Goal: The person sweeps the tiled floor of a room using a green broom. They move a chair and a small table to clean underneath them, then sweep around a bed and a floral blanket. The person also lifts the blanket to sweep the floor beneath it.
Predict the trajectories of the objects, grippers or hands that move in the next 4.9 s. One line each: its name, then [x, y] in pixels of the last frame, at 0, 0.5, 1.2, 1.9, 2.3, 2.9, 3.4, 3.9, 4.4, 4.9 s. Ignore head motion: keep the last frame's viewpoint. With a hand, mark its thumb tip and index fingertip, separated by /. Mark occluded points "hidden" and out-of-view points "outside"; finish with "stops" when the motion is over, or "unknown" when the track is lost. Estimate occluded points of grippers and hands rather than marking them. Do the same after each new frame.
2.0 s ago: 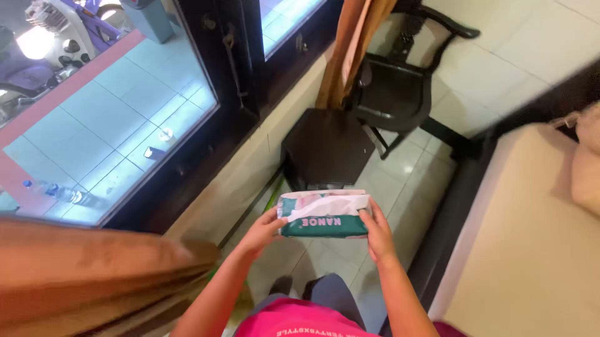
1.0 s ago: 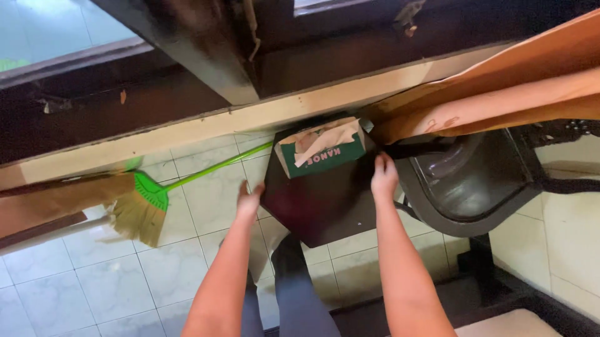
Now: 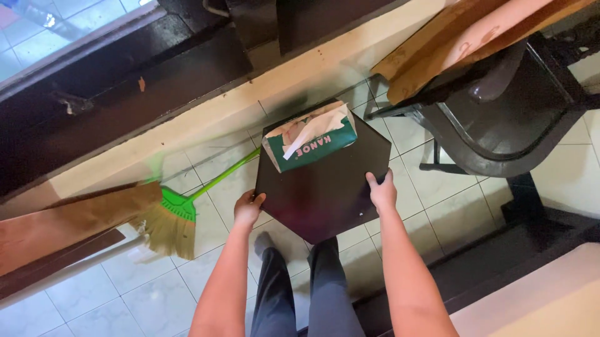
dark wooden armchair: [506, 108] [506, 108] [540, 87] [534, 97] [534, 97] [524, 91] [511, 96] [488, 108] [507, 98] [507, 98]
orange curtain: [469, 39] [469, 39] [469, 39] [469, 39] outside outside outside outside stops
left hand: [267, 193]/[257, 191] [312, 154]/[306, 140] [488, 132]/[460, 115] outside outside outside outside [521, 49]/[490, 24] [500, 73]/[472, 52] [291, 266]/[266, 248]
right hand: [365, 172]/[387, 168] [393, 164]/[402, 155] [576, 106]/[576, 95] outside outside outside outside outside [583, 31]/outside [411, 145]/[426, 98]

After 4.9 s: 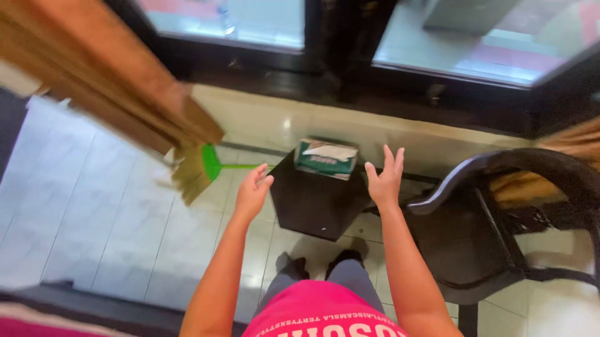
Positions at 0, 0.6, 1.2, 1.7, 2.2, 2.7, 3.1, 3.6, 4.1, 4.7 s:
green broom: [223, 166] [223, 166] [223, 166] [223, 166] [223, 166] [223, 165] [225, 165] [221, 162] [237, 166] [225, 154]
left hand: [271, 179]/[266, 166] [211, 165]/[209, 156] [185, 128]/[191, 122] [209, 156]/[215, 150] [227, 168]/[229, 165] [238, 171]/[238, 166] [242, 166]/[243, 164] [241, 164]/[242, 162] [233, 167]/[234, 164] [226, 157]/[223, 157]
right hand: [367, 164]/[386, 146] [288, 138]/[291, 127] [220, 130]/[225, 130] [229, 156]/[232, 158] [234, 171]/[238, 170] [250, 173]/[255, 170] [252, 178]/[257, 175] [259, 174]/[263, 171] [249, 171]/[251, 165] [244, 159]/[245, 157]

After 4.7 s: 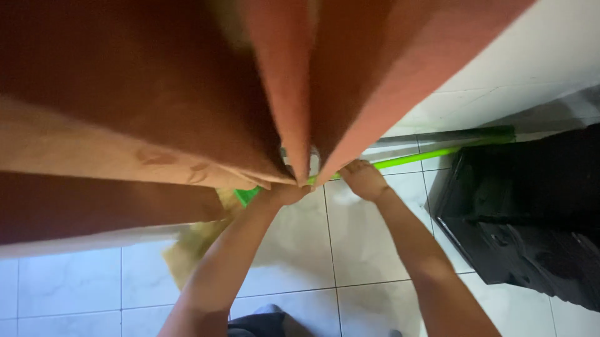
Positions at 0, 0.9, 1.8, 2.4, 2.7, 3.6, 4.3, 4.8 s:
green broom: [314, 180] [422, 124] hidden hidden hidden hidden hidden hidden
left hand: [321, 186]/[315, 189] [307, 206]/[299, 190] [456, 177]/[451, 132] unknown
right hand: [348, 176]/[343, 171] [310, 148]/[325, 156] [492, 143]/[493, 156] unknown

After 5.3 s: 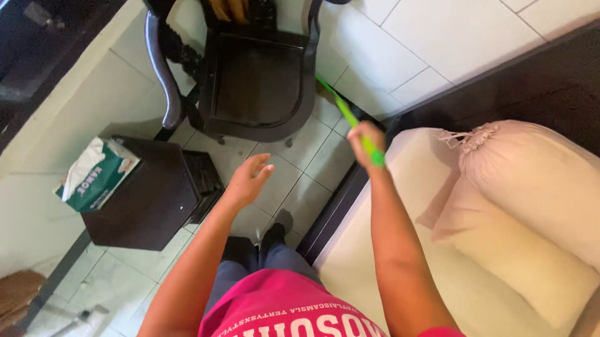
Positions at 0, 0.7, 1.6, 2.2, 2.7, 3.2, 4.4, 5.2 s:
green broom: [343, 108] [367, 128] [237, 216] [223, 223] [182, 281] [121, 299] [148, 249] [144, 209]
left hand: [272, 168]/[267, 158] [264, 174]/[260, 165] [107, 272]/[113, 256] [128, 271]/[134, 251] [127, 323]/[120, 280] [113, 326]/[103, 307] [109, 269]/[107, 248] [146, 214]/[144, 200]
right hand: [348, 132]/[350, 135] [447, 143]/[442, 154] [256, 220]/[251, 222] [246, 225]/[240, 230] [185, 255]/[184, 265] [139, 285]/[120, 279] [169, 208]/[164, 219] [216, 183]/[211, 210]

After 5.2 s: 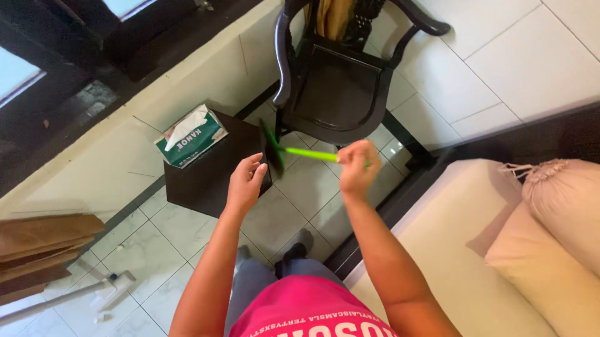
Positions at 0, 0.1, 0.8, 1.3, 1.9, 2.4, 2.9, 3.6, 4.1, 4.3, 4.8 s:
green broom: [292, 151] [289, 143] [220, 83] [228, 58] [209, 45] [227, 63] [246, 108] [316, 153] [337, 195] [385, 190] [389, 192]
left hand: [264, 167]/[261, 157] [265, 166]/[263, 155] [177, 122]/[182, 112] [171, 110]/[180, 103] [172, 106]/[182, 100] [166, 106]/[176, 100] [181, 109]/[190, 102] [248, 138]/[253, 129] [286, 167]/[290, 160] [297, 173]/[301, 165] [305, 187]/[306, 179]
right hand: [362, 139]/[346, 163] [374, 140]/[354, 161] [234, 78]/[230, 92] [233, 83]/[233, 95] [237, 53]/[232, 72] [274, 53]/[268, 64] [340, 93]/[326, 105] [435, 197]/[424, 209] [438, 223]/[423, 231] [514, 272]/[497, 285] [403, 218]/[392, 225]

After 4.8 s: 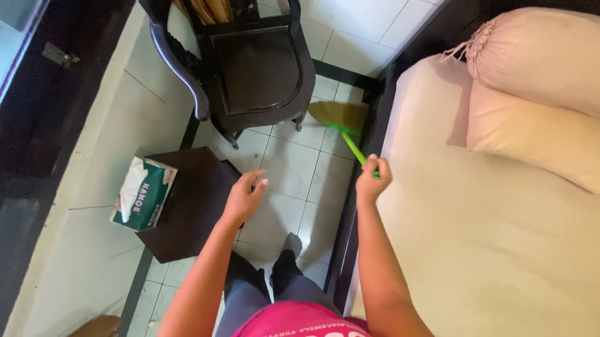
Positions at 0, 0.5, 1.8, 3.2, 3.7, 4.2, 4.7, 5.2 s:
green broom: [348, 139] [347, 204] [275, 174] [265, 287] [292, 228] [281, 299] [322, 156] [336, 144]
left hand: [265, 182]/[264, 173] [288, 179]/[286, 169] [225, 212]/[224, 199] [180, 268]/[184, 252] [205, 275]/[209, 258] [201, 262]/[205, 247] [277, 190]/[276, 180] [328, 149]/[326, 143]
right hand: [372, 155]/[366, 169] [492, 156]/[486, 172] [321, 165]/[317, 183] [321, 268]/[310, 277] [323, 236]/[316, 245] [416, 324]/[399, 334] [396, 168]/[389, 181] [370, 179]/[374, 173]

